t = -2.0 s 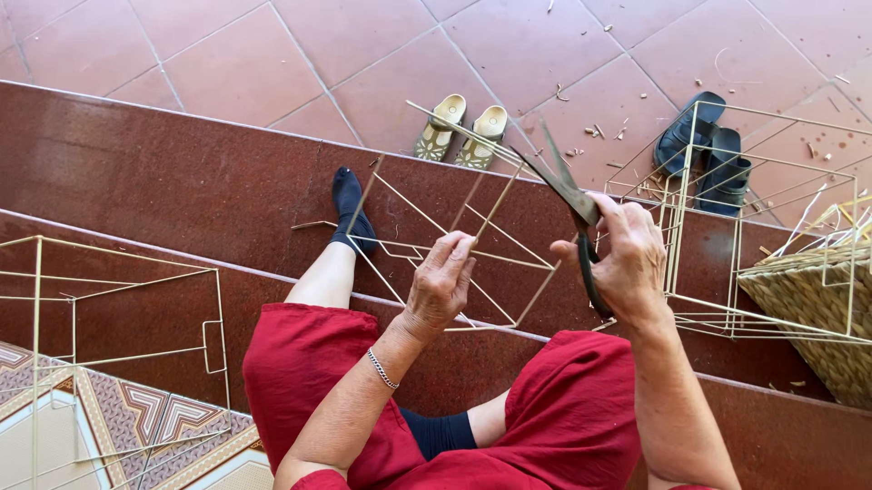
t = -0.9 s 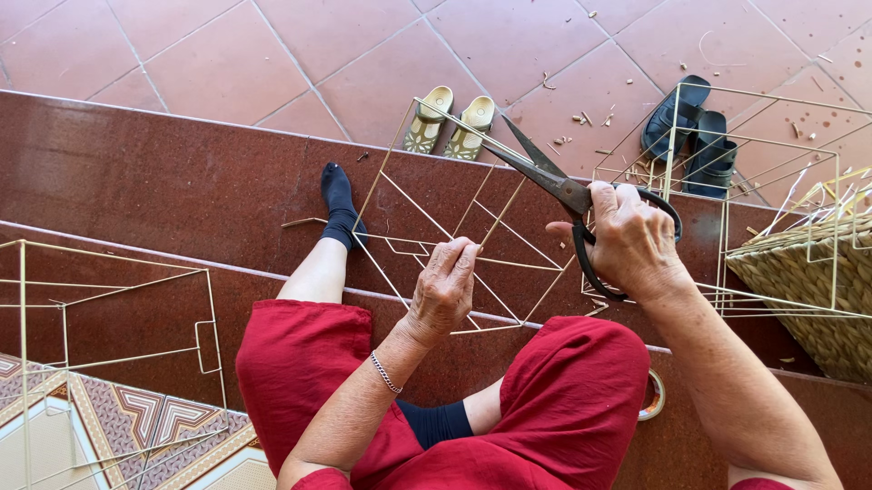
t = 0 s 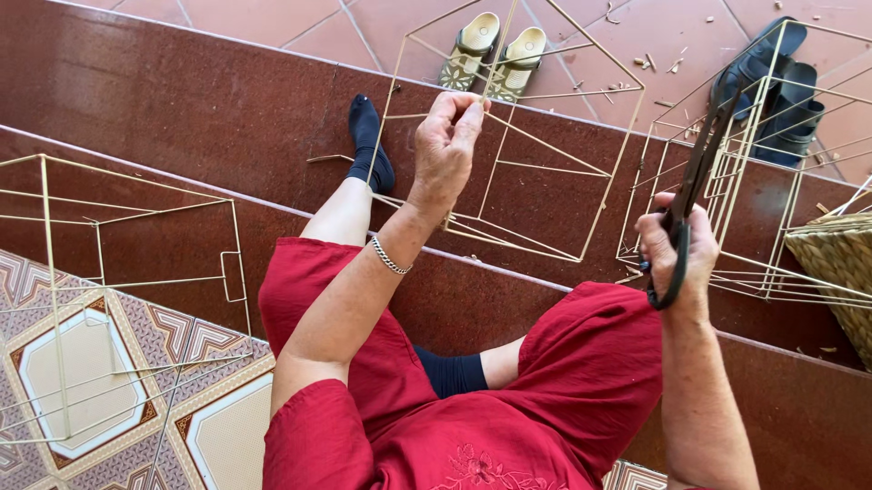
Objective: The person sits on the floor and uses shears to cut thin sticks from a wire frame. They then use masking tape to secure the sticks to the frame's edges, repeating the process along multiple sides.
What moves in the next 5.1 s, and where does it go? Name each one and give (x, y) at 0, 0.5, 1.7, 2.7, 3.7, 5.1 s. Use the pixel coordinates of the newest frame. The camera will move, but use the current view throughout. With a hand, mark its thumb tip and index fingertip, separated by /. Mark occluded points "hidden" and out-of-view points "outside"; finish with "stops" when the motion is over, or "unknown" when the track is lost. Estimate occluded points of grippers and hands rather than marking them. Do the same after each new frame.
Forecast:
black-handled shears: (688, 197) (545, 211) (649, 216) (763, 393) (756, 412) (756, 412)
small box-shaped wire frame: (504, 136) (500, 132) (531, 129) (503, 135) (506, 132) (537, 169)
roll of yellow tape: (680, 364) (680, 364) (680, 364) (680, 364) (720, 301) (479, 183)
left hand: (477, 106)/(485, 106) (485, 98)/(492, 100) (426, 164)/(431, 146) (425, 181)/(431, 177) (427, 181)/(413, 165) (441, 228)/(435, 227)
right hand: (646, 215)/(661, 199) (535, 245)/(547, 206) (615, 225)/(644, 205) (740, 404)/(778, 399) (723, 306)/(731, 304) (479, 200)/(481, 197)

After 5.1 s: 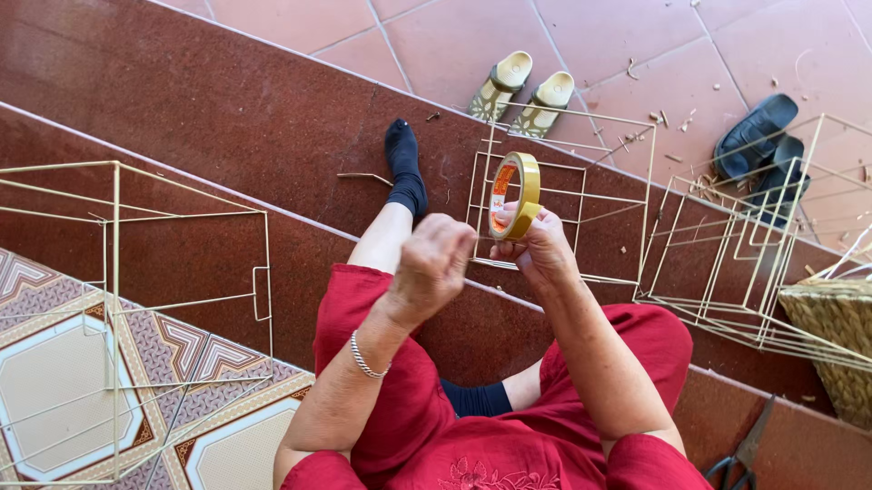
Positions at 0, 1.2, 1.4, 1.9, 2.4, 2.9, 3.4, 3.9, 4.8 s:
small box-shaped wire frame: (561, 201) (561, 201) (561, 201) (561, 201) (561, 201) (582, 151) (573, 149) (570, 147) (581, 150)
roll of yellow tape: (515, 196) (529, 265) (530, 293) (527, 273) (522, 255) (531, 243) (449, 240) (447, 229) (435, 226)
left hand: (472, 236)/(467, 234) (522, 310)/(537, 295) (537, 329)/(538, 305) (555, 274)/(546, 275) (548, 257)/(542, 255) (549, 248)/(549, 239) (474, 239)/(463, 240) (472, 230)/(448, 230) (485, 230)/(487, 225)
right hand: (504, 212)/(505, 209) (585, 292)/(588, 287) (580, 292)/(583, 294) (623, 265)/(620, 263) (617, 245)/(617, 245) (631, 225)/(646, 221) (640, 218)/(651, 222) (640, 215)/(651, 220) (632, 214)/(635, 219)

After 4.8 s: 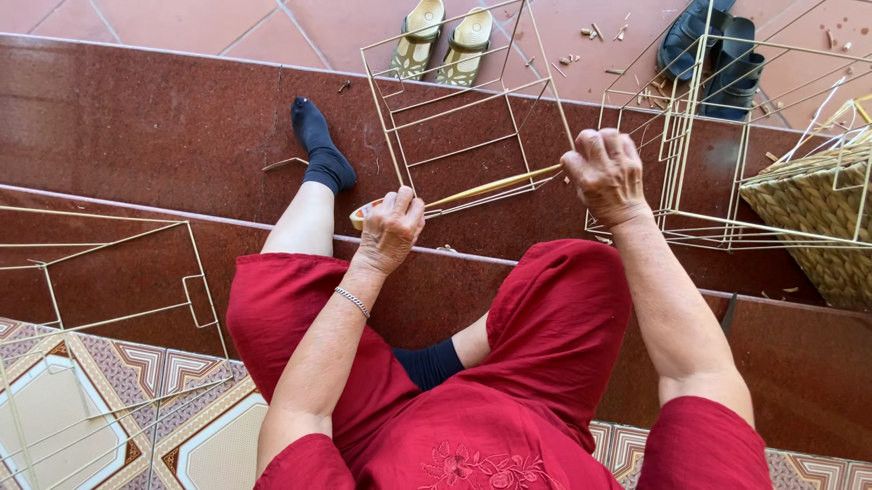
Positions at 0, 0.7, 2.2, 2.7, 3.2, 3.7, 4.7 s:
roll of yellow tape: (371, 215) hidden (509, 221) (487, 207) (471, 195) (469, 197) (370, 195)
left hand: (419, 208)/(418, 204) (449, 211)/(442, 212) (501, 261)/(500, 237) (495, 217)/(473, 222) (476, 197)/(474, 192) (486, 197)/(475, 193) (400, 193)/(369, 189)
right hand: (569, 155)/(572, 161) (500, 181)/(496, 192) (544, 141)/(538, 142) (551, 137)/(538, 150) (551, 170)/(546, 145) (544, 186)/(540, 172) (557, 181)/(557, 165)

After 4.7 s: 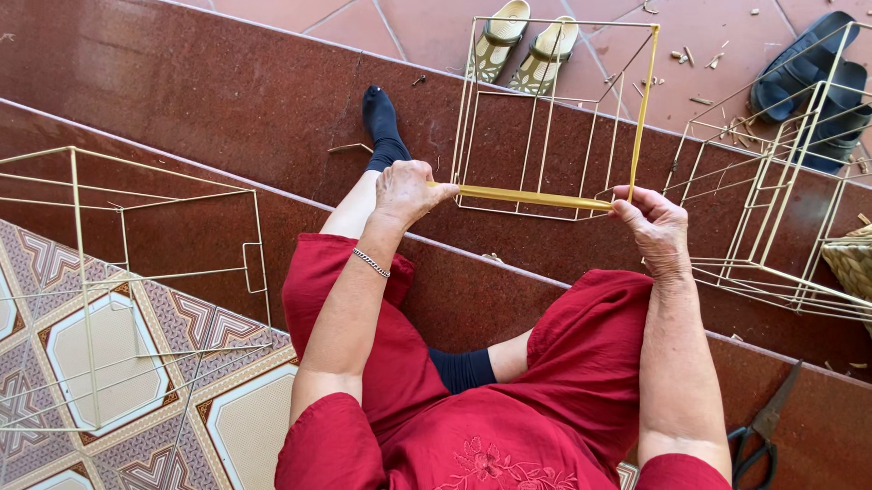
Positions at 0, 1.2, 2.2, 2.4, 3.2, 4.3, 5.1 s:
small box-shaped wire frame: (552, 120) (544, 137) (540, 135) (541, 132) (543, 129) (542, 135) (552, 113)
roll of yellow tape: (431, 189) (473, 250) (470, 250) (469, 249) (470, 248) (471, 247) (493, 237)
left hand: (459, 192)/(430, 184) (537, 253)/(526, 254) (535, 251)/(527, 248) (534, 249)/(525, 247) (534, 249)/(526, 247) (538, 245)/(524, 248) (559, 228)/(550, 225)
right hand: (618, 205)/(620, 189) (622, 181)/(639, 179) (575, 213)/(574, 209) (588, 198)/(586, 211) (643, 166)/(627, 180) (598, 195)/(589, 196) (600, 178)/(588, 178)

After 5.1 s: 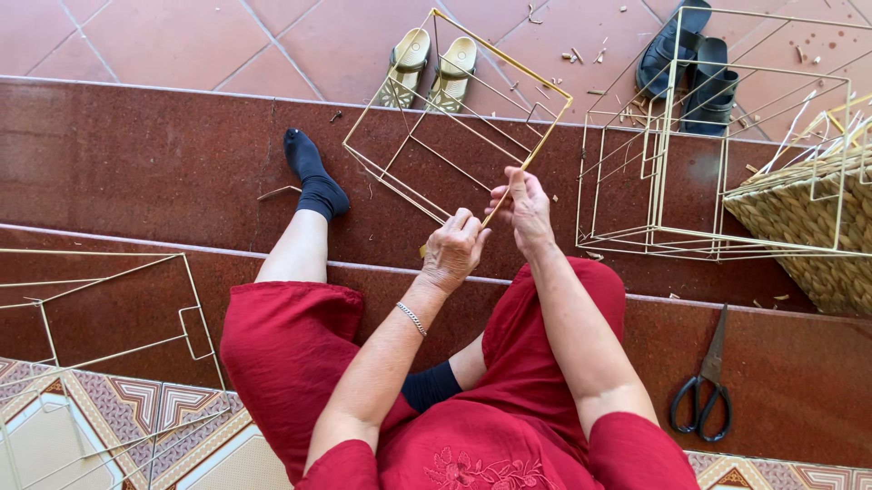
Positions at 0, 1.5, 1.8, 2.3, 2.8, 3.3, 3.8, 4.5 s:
small box-shaped wire frame: (456, 122) (475, 115) (482, 122) (485, 124) (490, 122) (471, 129) (462, 137) (466, 146)
roll of yellow tape: (428, 252) (458, 214) (409, 210) (374, 188) (374, 179) (407, 256) (425, 254) (397, 274)
left hand: (488, 231)/(478, 229) (462, 227)/(449, 227) (412, 207)/(418, 208) (378, 187)/(362, 185) (392, 181)/(376, 165) (418, 230)/(410, 231) (442, 244)/(429, 226) (447, 250)/(442, 249)
right hand: (516, 175)/(507, 176) (529, 207)/(528, 190) (544, 212)/(542, 197) (550, 213)/(547, 198) (554, 212)/(550, 197) (574, 171)/(586, 160) (548, 169)/(561, 167) (476, 226)/(484, 213)

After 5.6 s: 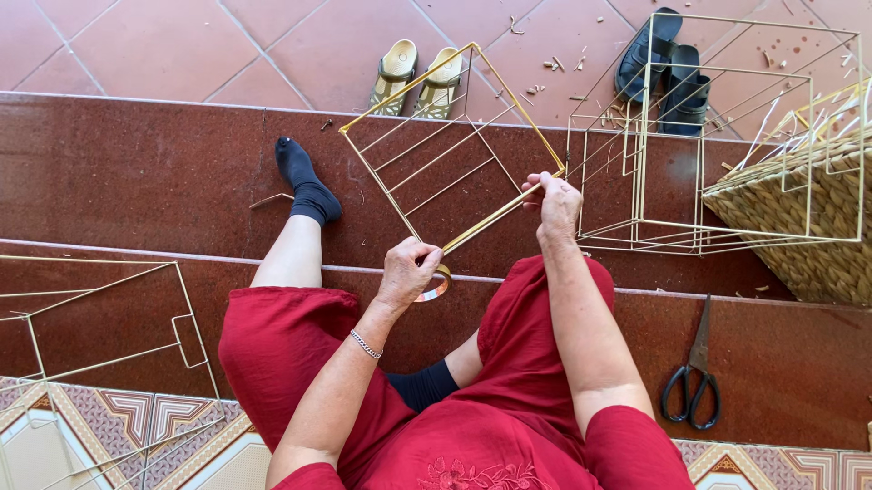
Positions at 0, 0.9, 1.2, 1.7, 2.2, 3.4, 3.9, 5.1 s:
small box-shaped wire frame: (451, 150) (437, 136) (442, 139) (443, 124) (427, 141) (448, 146) (447, 143) (442, 141)
roll of yellow tape: (431, 282) (453, 274) (446, 259) (418, 254) (449, 240) (351, 237) (349, 227) (348, 239)
left hand: (439, 253)/(437, 253) (451, 235)/(451, 233) (445, 264)/(430, 239) (442, 280)/(430, 282) (454, 254)/(442, 250) (370, 239)/(356, 239) (370, 226)/(355, 216) (400, 239)/(401, 237)
right hand: (545, 174)/(533, 179) (457, 228)/(452, 228) (464, 222)/(457, 230) (470, 210)/(463, 221) (504, 193)/(502, 211) (530, 209)/(531, 206) (529, 207)/(533, 200) (542, 176)/(540, 179)

